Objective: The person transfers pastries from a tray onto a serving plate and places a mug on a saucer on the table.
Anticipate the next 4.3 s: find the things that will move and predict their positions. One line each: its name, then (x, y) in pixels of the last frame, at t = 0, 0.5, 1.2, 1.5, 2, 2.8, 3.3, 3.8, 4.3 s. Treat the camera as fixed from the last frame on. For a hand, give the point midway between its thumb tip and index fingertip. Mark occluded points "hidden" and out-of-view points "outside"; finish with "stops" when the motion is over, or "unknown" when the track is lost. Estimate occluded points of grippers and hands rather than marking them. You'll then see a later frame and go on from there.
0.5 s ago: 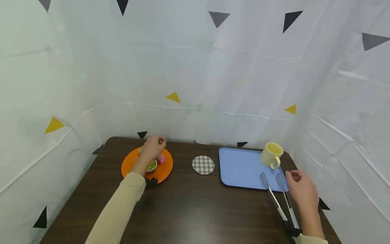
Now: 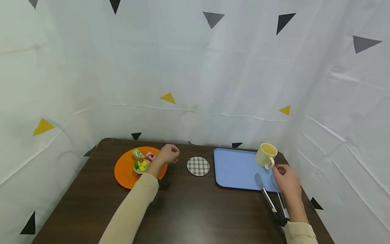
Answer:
yellow mug: (266, 155) (266, 155) (266, 155) (265, 155) (265, 154) (266, 154) (265, 154) (263, 153) (257, 151)
left hand: (182, 152) (186, 157) (190, 161) stops
right hand: (274, 165) (274, 160) (274, 159) (273, 157) (271, 157) (268, 161) (267, 160) (265, 157) (261, 154)

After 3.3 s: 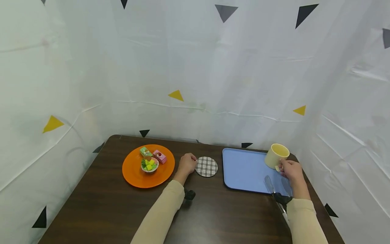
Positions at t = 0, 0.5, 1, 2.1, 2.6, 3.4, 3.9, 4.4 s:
yellow mug: (277, 156) (274, 155) (269, 153) (245, 140) (232, 144) (211, 156) (208, 159) (209, 160)
right hand: (279, 162) (277, 158) (272, 156) (253, 144) (240, 148) (220, 158) (217, 161) (217, 164)

